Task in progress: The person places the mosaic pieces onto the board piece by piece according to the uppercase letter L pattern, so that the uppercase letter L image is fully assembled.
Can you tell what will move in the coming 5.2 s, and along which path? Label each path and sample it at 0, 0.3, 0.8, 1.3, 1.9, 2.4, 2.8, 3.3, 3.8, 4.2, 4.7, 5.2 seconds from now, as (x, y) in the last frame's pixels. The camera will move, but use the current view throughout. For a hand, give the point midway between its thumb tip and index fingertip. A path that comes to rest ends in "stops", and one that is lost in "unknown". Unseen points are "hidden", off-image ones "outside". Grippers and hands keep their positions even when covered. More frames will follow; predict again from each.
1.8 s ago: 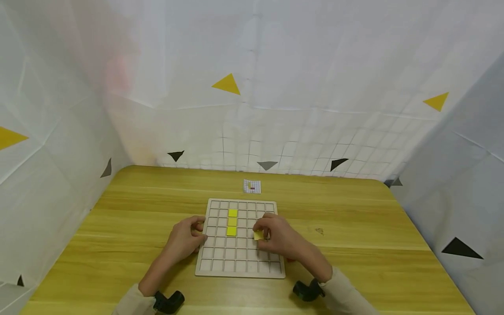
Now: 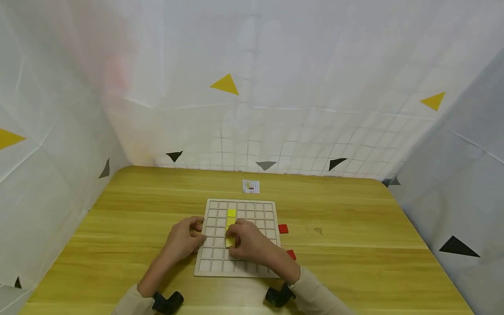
right hand: (233, 245) (233, 244) (233, 244) (237, 240) (255, 238) (273, 239) (283, 243) (292, 250) (294, 258) (292, 259) (294, 257) (291, 253)

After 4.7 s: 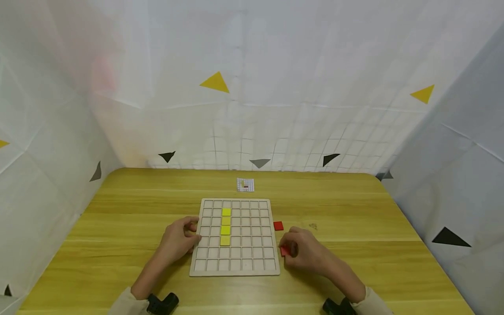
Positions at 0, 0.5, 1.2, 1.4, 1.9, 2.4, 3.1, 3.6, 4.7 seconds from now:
red square tile: (285, 251) (283, 247) (273, 242) (271, 243) (265, 241) (259, 239) (248, 239) (238, 241) (235, 241)
right hand: (289, 253) (286, 250) (276, 244) (274, 245) (268, 244) (263, 243) (250, 242) (241, 244) (239, 244)

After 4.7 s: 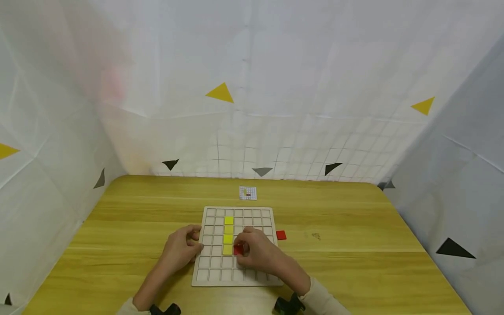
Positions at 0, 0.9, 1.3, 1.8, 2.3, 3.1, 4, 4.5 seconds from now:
red square tile: (281, 234) (281, 234) (281, 234) (281, 234) (282, 235) (282, 236) (275, 237) (265, 240)
right hand: (241, 252) (265, 250) (279, 247) (289, 242) (287, 237) (286, 238) (279, 239) (268, 244)

